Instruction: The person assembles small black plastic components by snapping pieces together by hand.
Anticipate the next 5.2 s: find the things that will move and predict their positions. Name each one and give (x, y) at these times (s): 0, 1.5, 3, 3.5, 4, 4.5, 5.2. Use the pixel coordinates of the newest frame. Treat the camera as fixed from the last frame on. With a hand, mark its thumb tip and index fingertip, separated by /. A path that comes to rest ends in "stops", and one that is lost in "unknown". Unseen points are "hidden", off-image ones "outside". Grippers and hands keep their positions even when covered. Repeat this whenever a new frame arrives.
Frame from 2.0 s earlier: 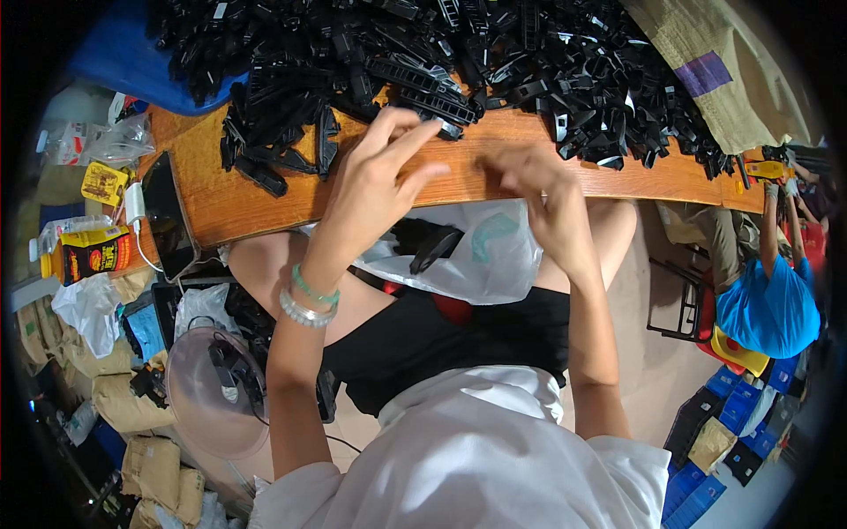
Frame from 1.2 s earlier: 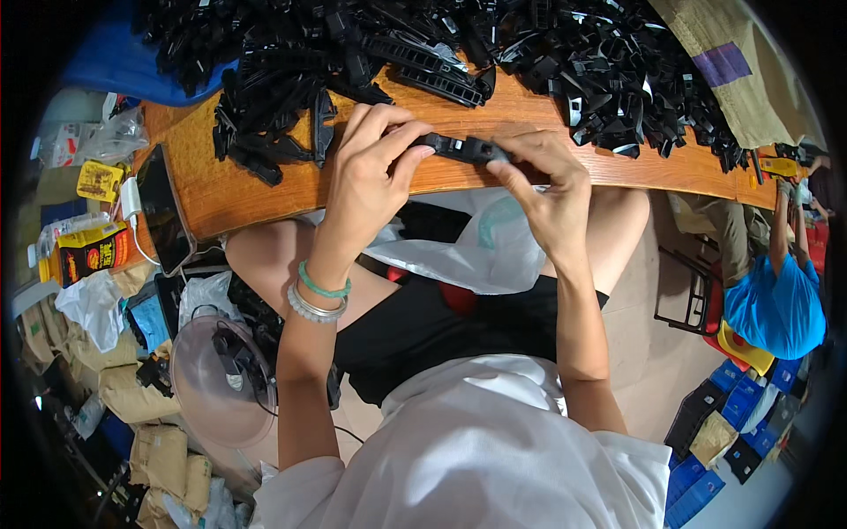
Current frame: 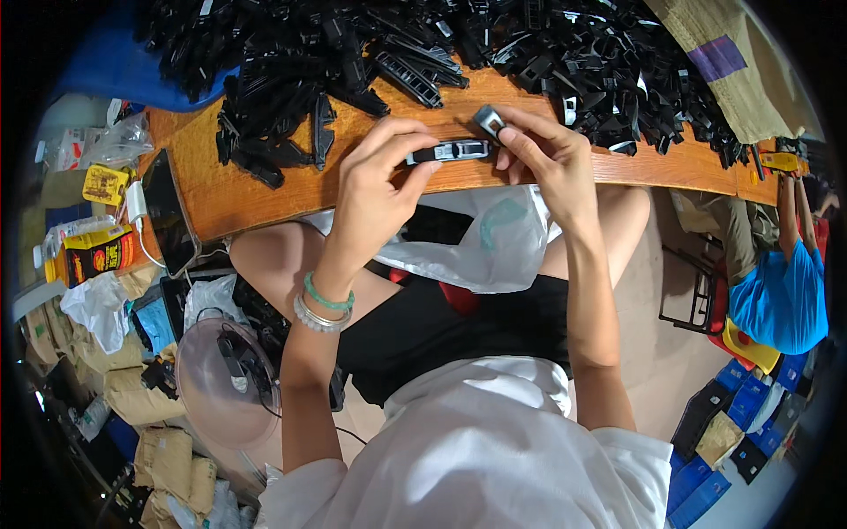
long black plastic part: (408, 78) (437, 71) (441, 154) hidden hidden hidden hidden
long black plastic part: hidden hidden (430, 72) (447, 69) (468, 129) (444, 146) hidden
small black plastic cap: hidden hidden hidden (546, 103) (510, 113) (482, 142) hidden
left hand: (433, 163)/(430, 142) (416, 110)/(439, 87) (439, 169)/(437, 146) (436, 89)/(455, 65) (471, 113)/(475, 109) (430, 156)/(425, 136) (436, 85)/(445, 59)
right hand: (502, 133)/(494, 108) (549, 89)/(535, 58) (482, 169)/(471, 136) (553, 121)/(537, 96) (499, 118)/(519, 113) (479, 156)/(486, 130) (554, 147)/(563, 138)

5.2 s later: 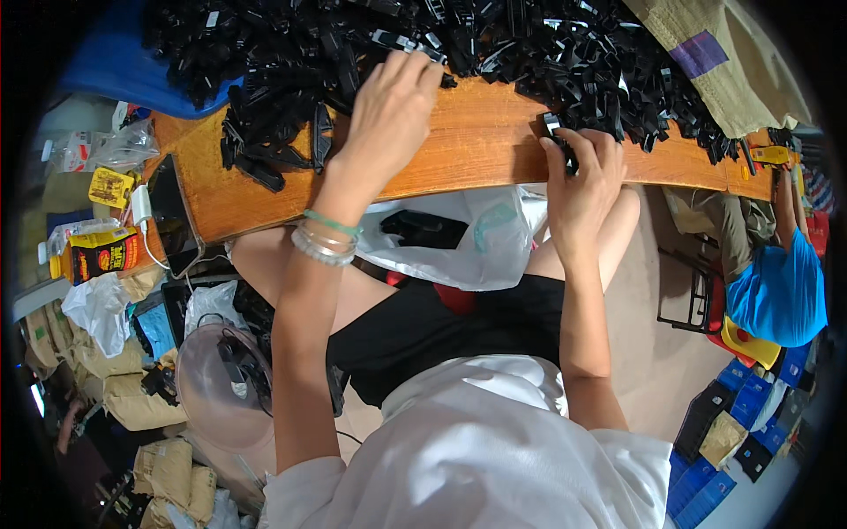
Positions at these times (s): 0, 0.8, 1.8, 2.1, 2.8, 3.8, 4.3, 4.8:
long black plastic part: (405, 46) (424, 153) (453, 235) hidden hidden hidden hidden hidden
small black plastic cap: (553, 130) (504, 121) hidden hidden hidden hidden hidden hidden
long black plastic part: hidden (429, 82) (429, 82) (455, 125) (464, 147) hidden hidden hidden
small black plastic cap: hidden hidden (535, 134) (525, 134) (489, 152) hidden hidden hidden
long black plastic part: hidden hidden hidden hidden hidden (464, 128) (478, 145) (457, 225)
small black plastic cap: hidden (508, 105) (508, 105) (508, 105) (508, 105) (510, 134) (496, 152) hidden
long black plastic part: hidden hidden hidden hidden hidden (387, 106) (387, 106) (407, 109)
left hand: (431, 93)/(440, 69) (415, 167)/(410, 149) (432, 150)/(432, 120) (438, 124)/(453, 105) (445, 154)/(441, 140) (453, 169)/(461, 142) (456, 152)/(468, 121) (399, 123)/(405, 96)
right hand: (543, 150)/(551, 141) (502, 139)/(515, 114) (497, 201)/(480, 177) (534, 143)/(531, 116) (499, 172)/(503, 149) (510, 152)/(522, 131) (496, 172)/(511, 160) (515, 191)/(520, 161)

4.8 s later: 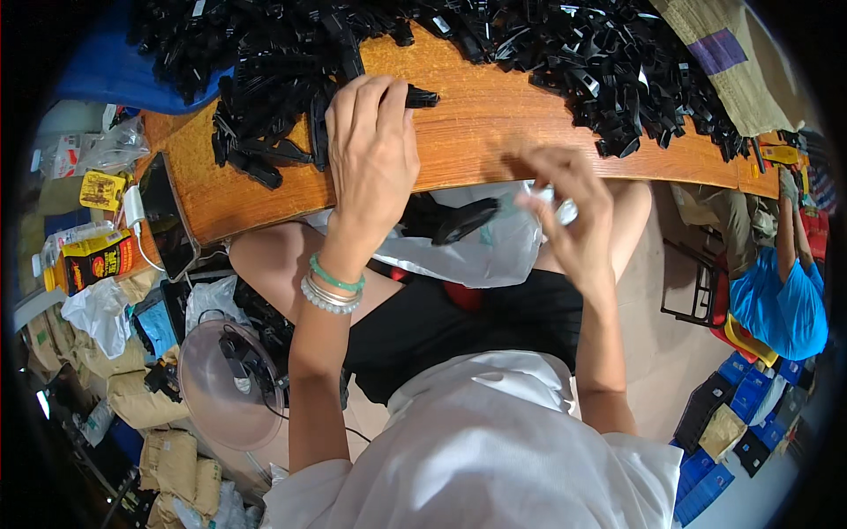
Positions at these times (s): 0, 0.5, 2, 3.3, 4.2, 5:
long black plastic part: (410, 97) (417, 127) hidden hidden hidden hidden
long black plastic part: hidden (345, 113) (325, 113) (439, 224) hidden hidden
long black plastic part: hidden hidden hidden (349, 131) (414, 122) (443, 142)
small black plastic cap: hidden hidden hidden hidden (513, 86) (476, 133)
left hand: (402, 112)/(408, 83) (416, 156)/(420, 142) (366, 149)/(381, 115) (348, 163)/(329, 139) (403, 146)/(395, 124) (419, 156)/(418, 136)
right hand: (527, 185)/(533, 153) (511, 106)/(517, 95) (526, 90)/(531, 70) (502, 189)/(497, 162) (515, 103)/(522, 91) (480, 148)/(474, 122)

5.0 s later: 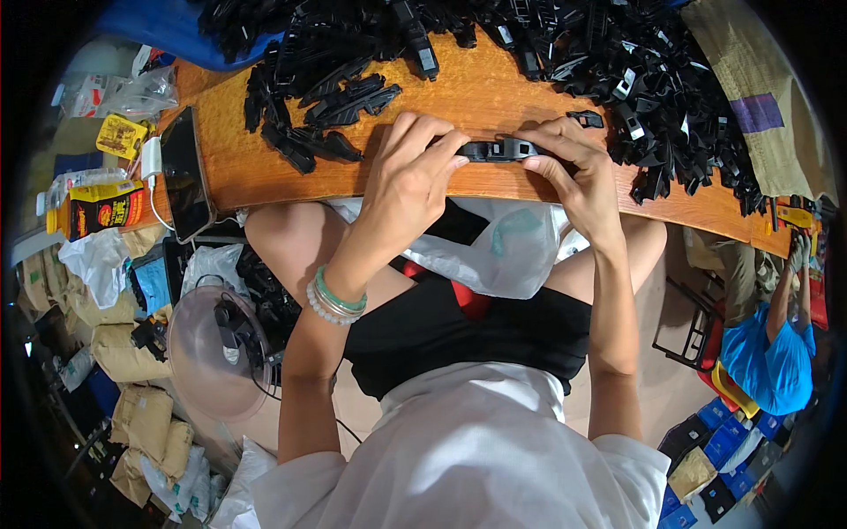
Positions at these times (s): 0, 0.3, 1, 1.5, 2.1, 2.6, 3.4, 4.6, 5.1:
small black plastic cap: (517, 148) (495, 155) hidden hidden hidden hidden hidden hidden hidden
long black plastic part: (328, 144) (328, 144) (396, 171) (459, 147) (463, 151) hidden hidden hidden hidden
small black plastic cap: (585, 119) (585, 119) (547, 125) (493, 144) (492, 150) hidden hidden hidden hidden
long black plastic part: hidden hidden (376, 99) (376, 99) (376, 99) (389, 100) (443, 138) (449, 181) hidden
long black plastic part: hidden hidden hidden hidden hidden hidden (345, 97) (345, 97) (399, 109)
left hand: (459, 160)/(462, 141) (465, 171)/(470, 144) (432, 212)/(413, 173) (442, 158)/(442, 138) (445, 161)/(447, 142) (383, 127)/(378, 100) (426, 151)/(428, 128) (445, 179)/(448, 153) (393, 121)/(383, 101)
right hand: (519, 164)/(517, 137) (507, 174)/(501, 148) (550, 133)/(552, 111) (504, 162)/(497, 131) (499, 168)/(495, 138) (591, 114)/(584, 90) (561, 124)/(564, 97) (493, 189)/(489, 164) (535, 130)/(541, 108)

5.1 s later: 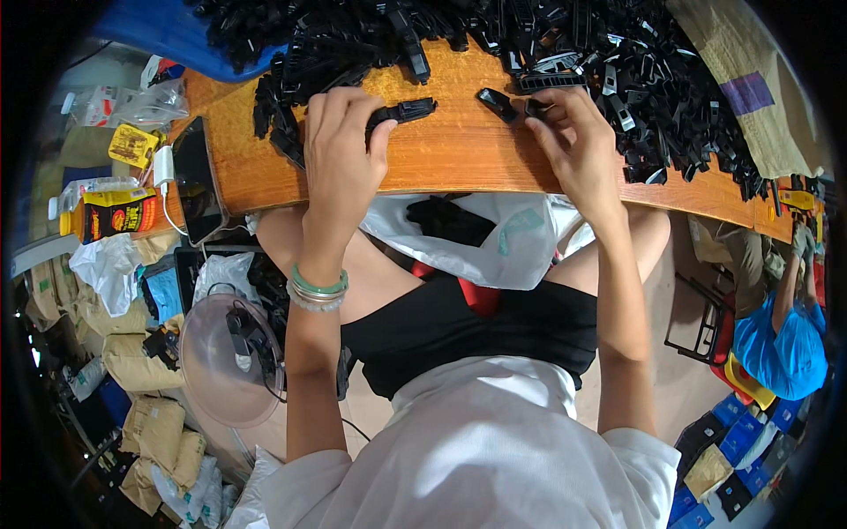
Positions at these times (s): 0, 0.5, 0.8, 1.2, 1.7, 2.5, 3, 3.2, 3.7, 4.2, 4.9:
long black plastic part: (400, 112) (463, 159) (457, 166) hidden hidden hidden hidden hidden hidden hidden hidden
small black plastic cap: (537, 108) (497, 156) (477, 164) hidden hidden hidden hidden hidden hidden hidden hidden
long black plastic part: (290, 145) (290, 145) (290, 145) (307, 154) (436, 154) hidden hidden hidden hidden hidden hidden
small black plastic cap: (498, 103) (498, 103) (498, 103) (499, 104) (499, 134) hidden hidden hidden hidden hidden hidden
long black plastic part: (549, 81) (549, 81) (549, 81) (549, 81) (549, 81) (565, 79) (478, 119) (478, 116) (476, 150) hidden hidden
small black plastic cap: hidden hidden hidden hidden hidden hidden (553, 87) (574, 75) (504, 150) hidden hidden
left hand: (394, 124)/(385, 105) (450, 173)/(448, 149) (464, 184)/(460, 156) (306, 167)/(311, 139) (421, 160)/(417, 140) (546, 102)/(549, 78) (473, 110)/(464, 109) (468, 129)/(455, 116) (460, 159)/(457, 140) (381, 79)/(408, 48) (437, 158)/(436, 136)
right hand: (531, 126)/(536, 104) (508, 176)/(508, 149) (497, 182)/(488, 152) (523, 132)/(520, 111) (506, 150)/(511, 132) (588, 119)/(595, 101) (553, 95)/(560, 87) (569, 87)/(569, 76) (508, 165)/(509, 140) (573, 168)/(575, 151) (534, 122)/(542, 107)

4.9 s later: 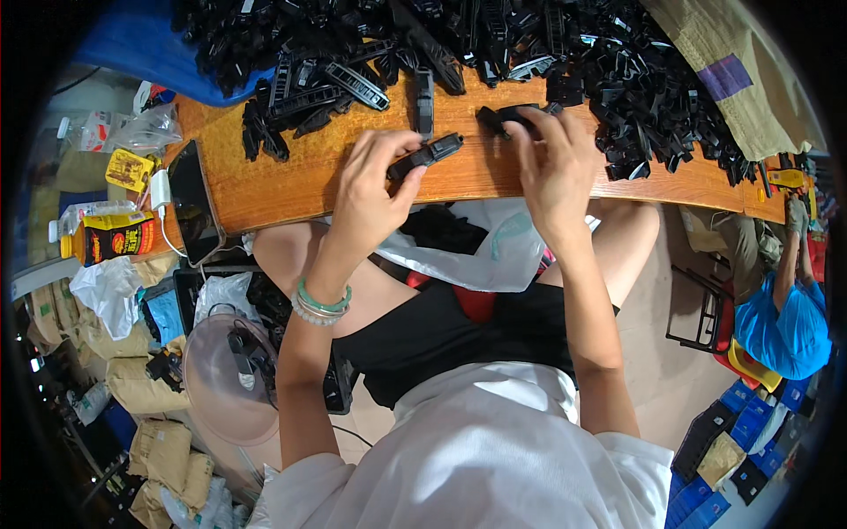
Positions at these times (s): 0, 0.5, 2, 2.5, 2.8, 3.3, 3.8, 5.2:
small black plastic cap: (495, 120) (487, 145) hidden hidden hidden hidden hidden hidden
long black plastic part: (423, 103) (423, 103) (444, 158) (442, 157) (434, 174) (450, 181) hidden hidden
small black plastic cap: hidden hidden (500, 120) (512, 111) (515, 133) (473, 181) hidden hidden
long black plastic part: hidden hidden (463, 118) (463, 118) (463, 118) (463, 118) (471, 167) hidden
left hand: (423, 170)/(420, 149) (419, 175)/(415, 154) (443, 170)/(447, 143) (456, 182)/(445, 153) (425, 184)/(415, 165) (450, 193)/(450, 167) (450, 174)/(469, 149) (444, 108)/(463, 76)
right hand: (514, 128)/(522, 113) (489, 155)/(498, 135) (518, 114)/(521, 96) (511, 124)/(521, 104) (511, 148)/(522, 127) (493, 199)/(485, 175) (516, 121)/(514, 95) (563, 149)/(544, 115)

